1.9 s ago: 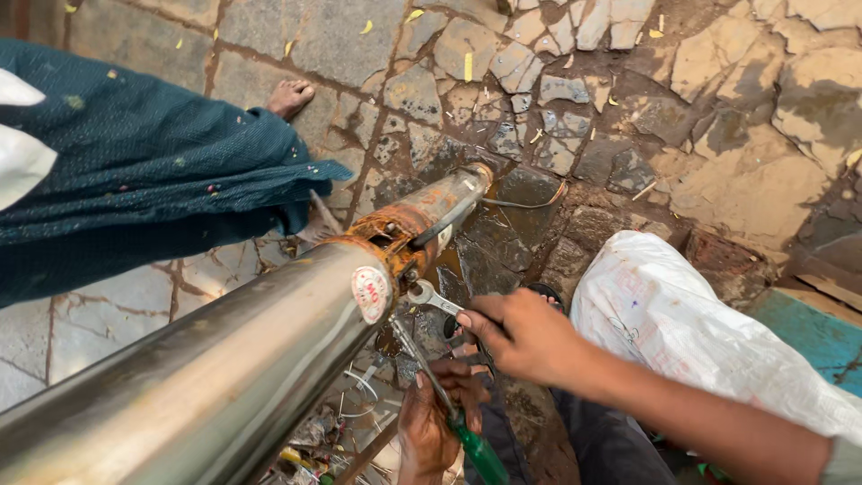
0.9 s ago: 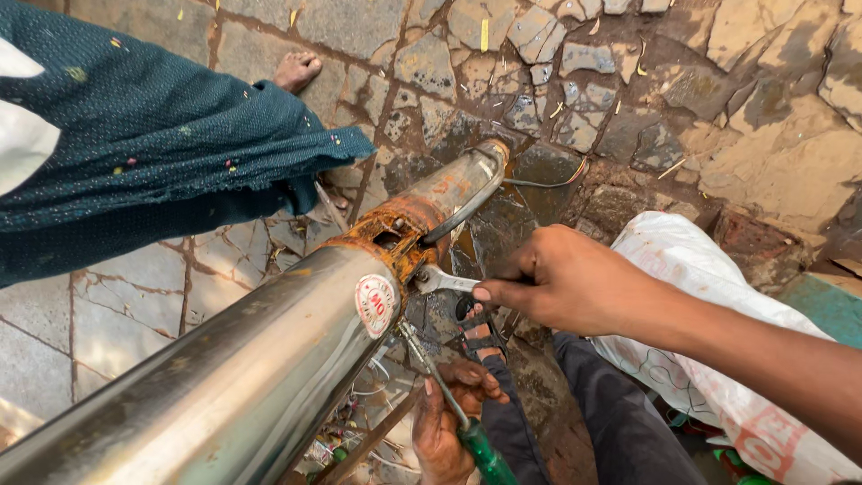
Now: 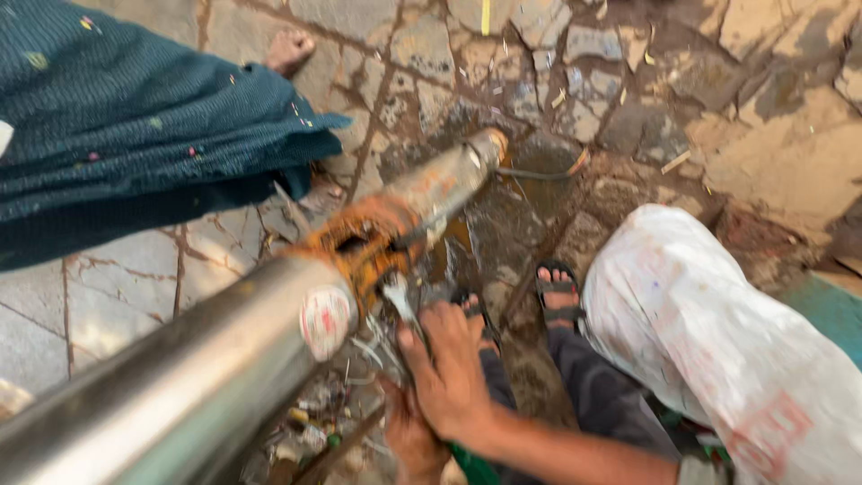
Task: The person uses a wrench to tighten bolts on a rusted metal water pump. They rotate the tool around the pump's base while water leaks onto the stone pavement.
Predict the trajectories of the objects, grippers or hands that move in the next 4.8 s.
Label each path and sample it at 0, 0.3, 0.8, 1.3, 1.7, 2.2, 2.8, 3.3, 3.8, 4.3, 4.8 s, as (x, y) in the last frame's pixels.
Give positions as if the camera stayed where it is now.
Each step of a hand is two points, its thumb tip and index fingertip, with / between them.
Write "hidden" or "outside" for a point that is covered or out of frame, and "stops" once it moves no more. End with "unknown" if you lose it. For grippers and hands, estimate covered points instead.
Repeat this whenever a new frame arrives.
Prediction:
silver combination wrench: (409, 317) (444, 307) (430, 267) (457, 314) (429, 349) (447, 295) (464, 302) (461, 331) (419, 297) (429, 288) (399, 308)
long green-handled screwdriver: (389, 353) (400, 350) (401, 342) (401, 366) (405, 368) (398, 348) (414, 362) (391, 378) (379, 333) (393, 344) (376, 346)
rusted steel cylindrical water pump: (356, 251) (364, 241) (350, 239) (351, 279) (367, 285) (345, 249) (342, 254) (322, 297) (308, 257) (338, 248) (310, 268)
left hand: (409, 384)/(419, 353) (381, 375)/(427, 320) (393, 379)/(449, 314) (393, 411)/(418, 331) (412, 397)/(442, 359) (401, 369)/(469, 347) (378, 398)/(422, 324) (406, 386)/(432, 332) (392, 358)/(433, 316) (391, 357)/(440, 340) (385, 367)/(424, 331)
right hand: (406, 327)/(414, 325) (451, 322)/(461, 335) (444, 278)/(483, 286) (446, 338)/(445, 322) (422, 344)/(425, 327) (469, 312)/(465, 290) (441, 326)/(437, 317) (459, 408)/(437, 375) (412, 318)/(427, 302) (445, 296)/(460, 318) (404, 319)/(410, 340)

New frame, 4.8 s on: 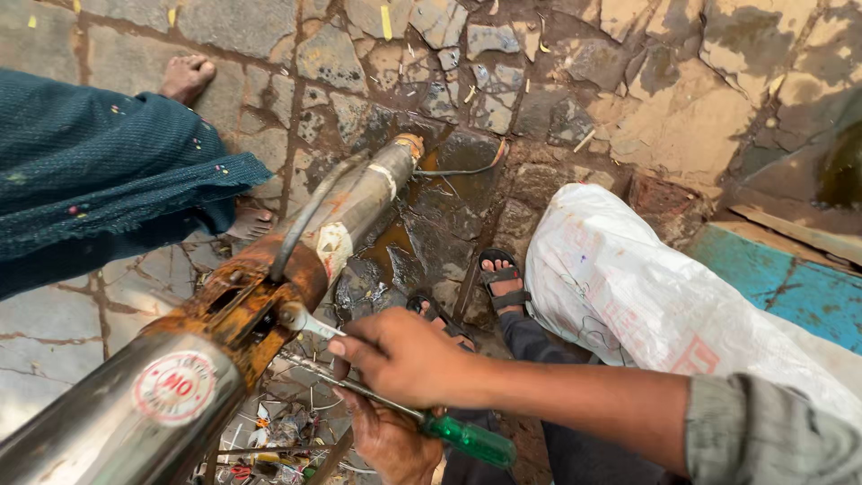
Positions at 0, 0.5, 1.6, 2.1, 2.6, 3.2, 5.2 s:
silver combination wrench: (337, 335) (341, 375) (355, 295) (328, 233) (379, 285) (368, 295) (385, 239)
long green-handled screwdriver: (323, 375) (304, 392) (328, 370) (297, 321) (283, 358) (287, 335) (179, 361)
rusted steel cylindrical water pump: (240, 310) (222, 347) (253, 297) (233, 231) (284, 228) (268, 230) (152, 231)
left hand: (335, 393)/(370, 349) (363, 404)/(373, 375) (328, 391)/(398, 365) (302, 343)/(378, 347) (286, 385)/(349, 407) (285, 367)/(324, 337) (200, 437)/(210, 375)
right hand: (342, 346)/(352, 364) (319, 438)/(334, 393) (373, 303)/(390, 303) (340, 236)/(362, 255) (405, 299)/(419, 334) (385, 301)/(394, 334) (387, 243)/(383, 256)

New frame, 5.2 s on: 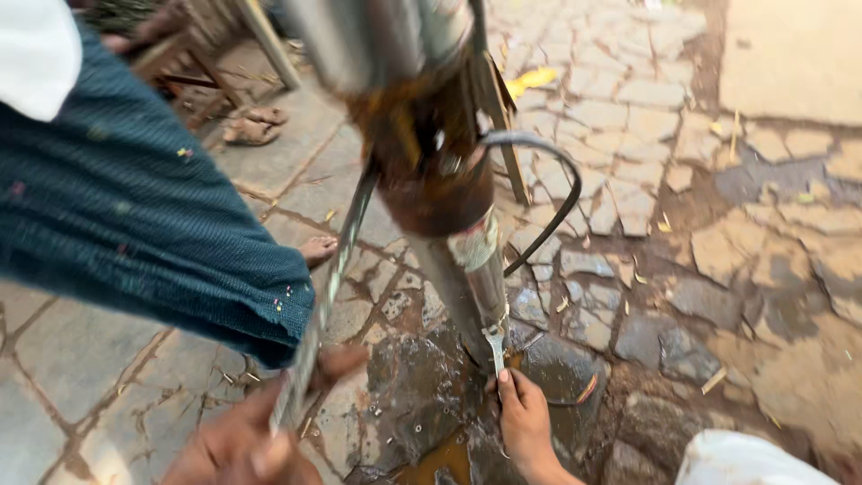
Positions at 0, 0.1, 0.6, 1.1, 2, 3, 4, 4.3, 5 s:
silver combination wrench: (500, 366) (490, 352) (508, 333) hidden hidden hidden hidden hidden hidden
long green-handled screwdriver: (321, 310) (304, 316) (234, 375) (235, 315) (213, 275) (247, 285) (261, 283) (279, 286) (234, 279)
rusted steel cylindrical water pump: (424, 141) (420, 137) (412, 150) (406, 154) (410, 153) (411, 151) (415, 149) (419, 148) (421, 144)
left hand: (279, 425)/(321, 363) (272, 417)/(316, 362) outside/(228, 472) (185, 446)/(170, 400) (217, 401)/(211, 372) (197, 392)/(188, 370) (199, 395)/(192, 376) (205, 400)/(195, 377) (182, 363)/(177, 345)
right hand: (503, 370)/(489, 391) (498, 355)/(486, 376) (479, 345)/(514, 319) (450, 328)/(496, 300) stops

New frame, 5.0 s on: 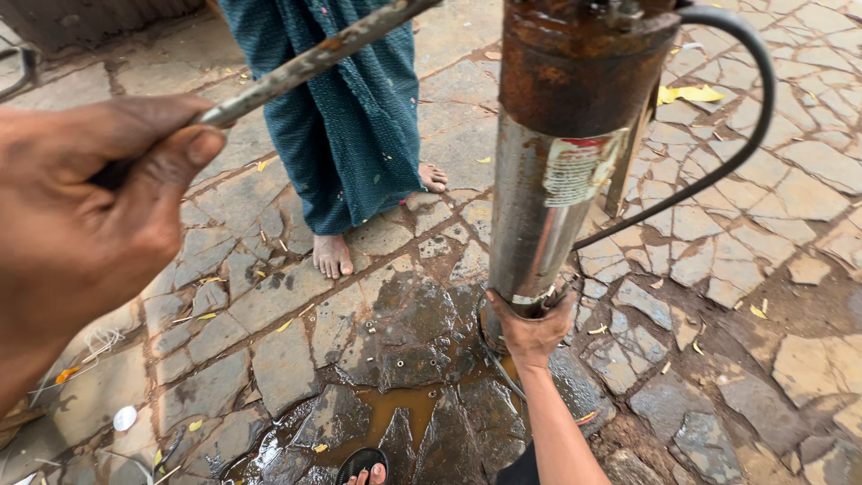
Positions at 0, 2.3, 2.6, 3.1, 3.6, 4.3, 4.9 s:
long green-handled screwdriver: (303, 67) hidden (238, 128) (259, 111) (275, 116) (252, 115) (285, 120)
rusted steel cylindrical water pump: (582, 40) (457, 51) (456, 49) (464, 61) (468, 64) (470, 62) (478, 64)
right hand: (490, 296)/(548, 286) (495, 290)/(555, 276) (489, 283)/(548, 278) (491, 288)/(549, 276) (493, 286)/(557, 268) (493, 284)/(556, 265) (489, 285)/(549, 272)

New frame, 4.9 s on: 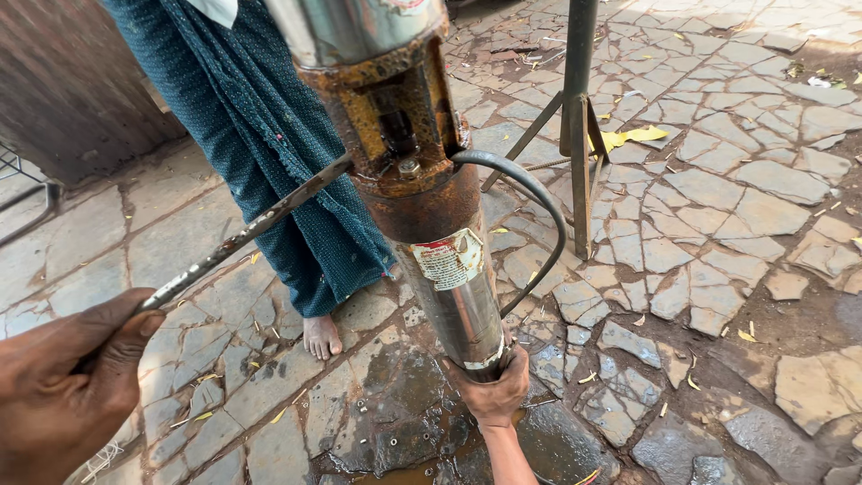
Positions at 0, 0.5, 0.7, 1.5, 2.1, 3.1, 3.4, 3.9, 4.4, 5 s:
silver combination wrench: hidden hidden hidden hidden hidden (394, 230) (489, 223) (331, 261) (587, 155) (586, 171)
long green-handled screwdriver: (232, 245) (243, 244) (246, 242) (275, 251) outside outside outside hidden hidden hidden
rusted steel cylindrical water pump: (409, 162) (433, 153) (449, 150) (467, 150) (524, 283) (524, 283) (521, 153) (525, 150) (519, 124) (520, 158)
left hand: (148, 326)/(144, 303) (162, 314)/(150, 292) (155, 318)/(143, 292) (177, 340)/(171, 320) outside (265, 190)/(266, 162) (376, 239)/(389, 149) (495, 136)/(448, 177) (523, 90)/(476, 136) (532, 118)/(510, 143)
right hand: (446, 359)/(502, 338) (451, 362)/(505, 341) (449, 363)/(505, 343) (455, 360)/(511, 335) (561, 375)/(570, 364) (390, 231)/(417, 216) (463, 230)/(490, 232) unknown

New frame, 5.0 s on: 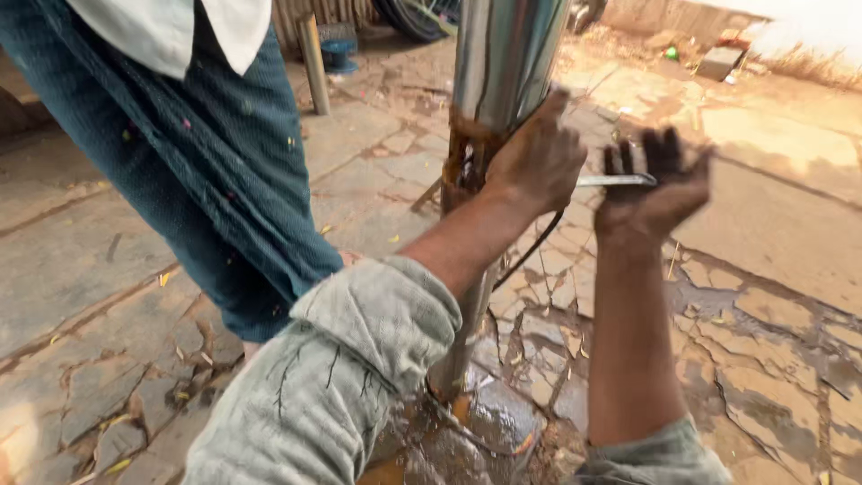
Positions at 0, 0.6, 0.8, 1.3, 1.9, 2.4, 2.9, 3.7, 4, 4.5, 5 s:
silver combination wrench: (593, 181) (565, 215) (548, 220) (578, 234) (601, 229) (591, 181) (550, 230) (538, 232) (543, 235) (548, 232) (556, 220)
rusted steel cylindrical water pump: (478, 172) (472, 174) (464, 168) (469, 160) (477, 170) (468, 158) (479, 175) (478, 185) (479, 180) (481, 181) (481, 173)
left hand: (565, 148)/(544, 162) (499, 227)/(431, 131) (500, 237)/(431, 127) (539, 174)/(517, 191) (559, 151)/(542, 173) (552, 176)/(560, 155) (503, 277)/(447, 207) (499, 268)/(447, 205) (504, 268)/(450, 203) (499, 264)/(442, 205) (501, 261)/(443, 203)
right hand: (688, 142)/(653, 152) (713, 229)/(626, 257) (653, 232)/(581, 262) (689, 312)/(640, 278) (717, 157)/(681, 155) (654, 193)/(626, 170) (589, 280)/(580, 259) (580, 287)/(570, 259) (556, 248)/(547, 232) (546, 260)/(537, 240) (589, 223)/(569, 208)

